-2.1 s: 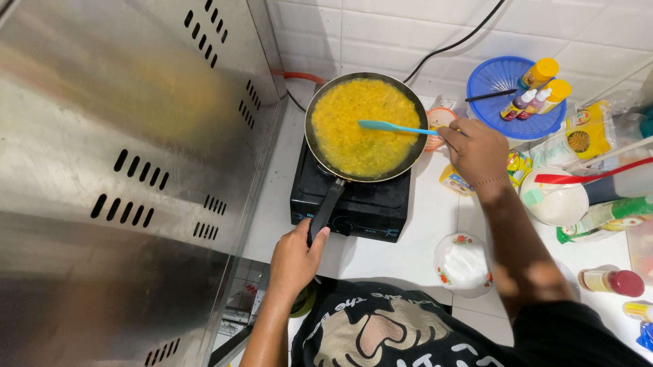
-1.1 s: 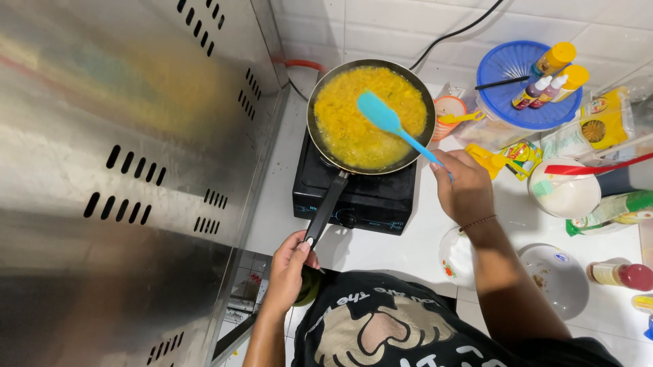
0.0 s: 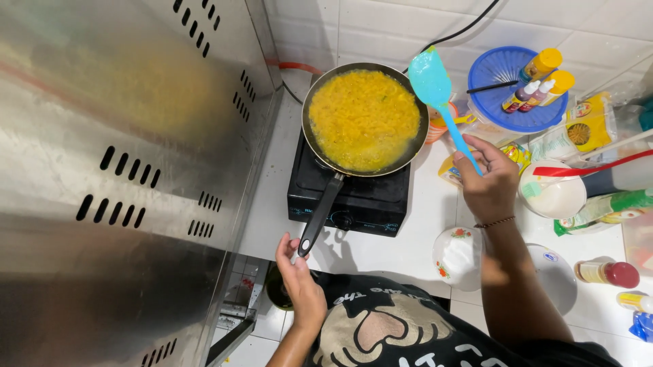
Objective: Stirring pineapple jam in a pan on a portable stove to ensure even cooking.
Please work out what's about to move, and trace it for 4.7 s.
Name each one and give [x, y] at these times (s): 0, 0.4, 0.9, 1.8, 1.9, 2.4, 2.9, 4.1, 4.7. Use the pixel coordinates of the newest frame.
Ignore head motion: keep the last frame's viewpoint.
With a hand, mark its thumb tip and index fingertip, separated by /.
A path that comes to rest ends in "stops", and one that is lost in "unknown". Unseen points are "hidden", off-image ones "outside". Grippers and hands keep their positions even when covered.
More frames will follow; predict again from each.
light blue silicone spatula: [447, 116] [445, 116] [420, 149] [393, 156] [408, 147] [380, 151] [431, 150] [428, 104] [384, 133]
left hand: [297, 260]/[287, 236] [269, 256]/[280, 242] [282, 338]/[274, 352] [290, 262]/[304, 268] [291, 253]/[308, 265] [311, 239]/[313, 223] [317, 225]/[308, 207] [327, 223]/[313, 209] [327, 221]/[313, 207]
right hand: [458, 154]/[465, 137] [458, 155]/[466, 136] [462, 164]/[450, 151] [429, 160]/[419, 151] [447, 152]/[437, 141] [398, 150]/[391, 147] [468, 153]/[456, 146] [461, 126]/[456, 119] [418, 152]/[409, 144]

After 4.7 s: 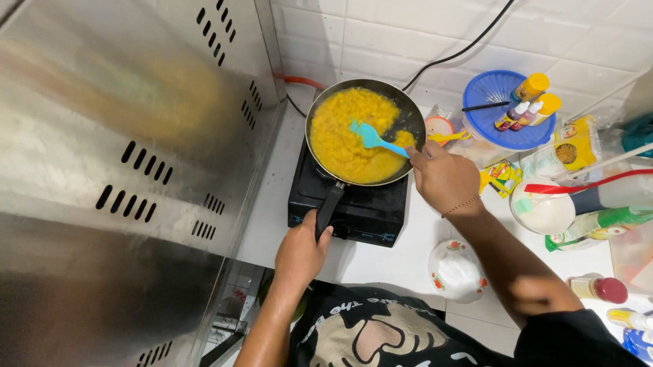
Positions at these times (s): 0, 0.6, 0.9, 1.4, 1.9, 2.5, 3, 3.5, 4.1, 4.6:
light blue silicone spatula: [386, 145] [422, 101] [393, 111] [387, 144] [426, 112] [388, 152] [402, 136] [425, 112] [363, 91] [367, 92]
left hand: [329, 227]/[315, 213] [329, 229]/[315, 215] [329, 230]/[318, 219] [328, 229]/[316, 216] [329, 230]/[315, 215] [310, 308]/[280, 287] unknown
right hand: [418, 163]/[409, 156] [452, 114]/[446, 113] [411, 115]/[403, 111] [429, 146]/[417, 145] [456, 122]/[444, 120] [427, 167]/[413, 151] [434, 147]/[424, 142] [454, 124]/[444, 121] [396, 90]/[382, 87] [399, 87]/[389, 91]

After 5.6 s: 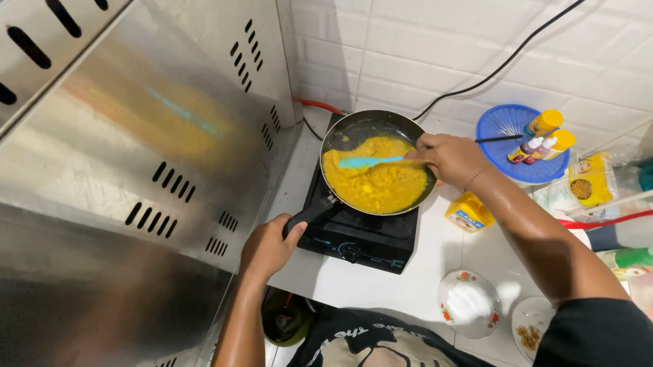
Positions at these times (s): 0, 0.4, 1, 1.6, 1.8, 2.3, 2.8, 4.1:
light blue silicone spatula: [381, 161] [439, 150] [379, 156] [436, 148] [408, 169] [415, 171] [435, 133] [407, 193]
right hand: [426, 160]/[411, 158] [473, 164]/[460, 158] [417, 161]/[402, 157] [463, 165]/[450, 159] [428, 176]/[416, 170] [466, 173]/[443, 170] [470, 122]/[461, 126] [431, 195]/[419, 189]

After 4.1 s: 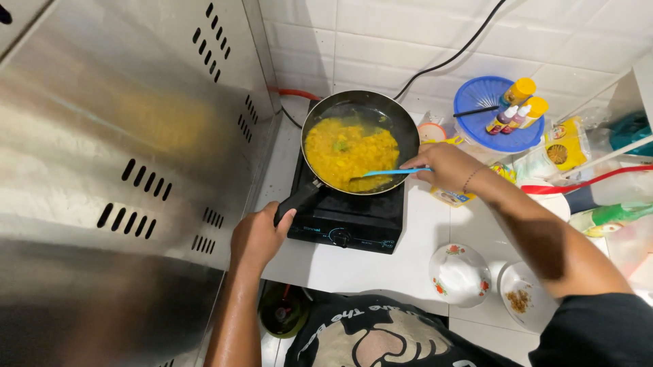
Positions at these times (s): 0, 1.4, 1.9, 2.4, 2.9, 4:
light blue silicone spatula: [390, 173] [382, 160] [398, 151] [395, 152] [370, 147] [355, 171]
right hand: [414, 173]/[401, 168] [408, 169]/[395, 166] [426, 166]/[412, 163] [418, 159]/[407, 158] [410, 162]/[393, 157] [383, 179]/[369, 177]

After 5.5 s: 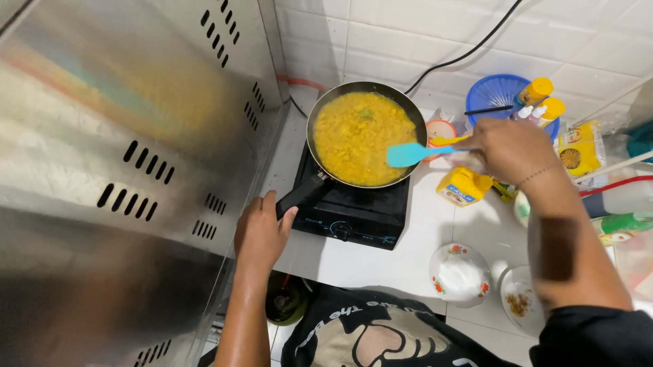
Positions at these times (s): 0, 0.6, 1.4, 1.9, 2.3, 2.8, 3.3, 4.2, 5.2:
light blue silicone spatula: [432, 152] [386, 77] [434, 138] [371, 157] [384, 137] [394, 152] [383, 154] [425, 157] [378, 138]
left hand: [294, 209]/[274, 196] [297, 208]/[278, 216] [297, 211]/[278, 217] [298, 211]/[280, 218] [298, 211]/[281, 219] [298, 229]/[266, 199] [286, 268]/[316, 254] [287, 230]/[260, 206] [304, 211]/[284, 204]
right hand: [475, 151]/[460, 148] [403, 69]/[423, 78] [457, 130]/[450, 124] [391, 159]/[384, 155] [411, 148]/[402, 143] [424, 173]/[409, 162] [410, 178]/[396, 165] [463, 166]/[446, 156] [402, 151]/[397, 147]

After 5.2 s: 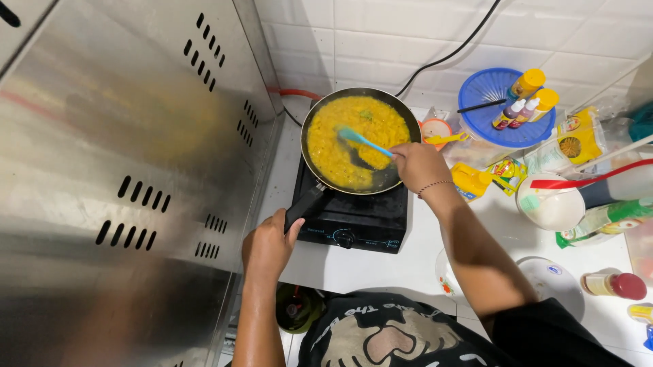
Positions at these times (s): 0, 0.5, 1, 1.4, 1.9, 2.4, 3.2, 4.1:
light blue silicone spatula: [371, 145] [390, 166] [400, 148] [384, 144] [389, 161] [397, 140] [381, 158] [414, 121]
left hand: [304, 224]/[284, 218] [304, 225]/[284, 216] [295, 228]/[277, 212] [291, 231]/[280, 218] [291, 231]/[281, 219] [292, 231]/[282, 224] [293, 230]/[282, 222] [302, 228]/[284, 220]
right hand: [396, 156]/[391, 152] [415, 176]/[401, 170] [434, 165]/[418, 155] [414, 155]/[398, 150] [419, 169]/[405, 162] [420, 154]/[407, 145] [409, 182]/[397, 169] [437, 142]/[427, 133]

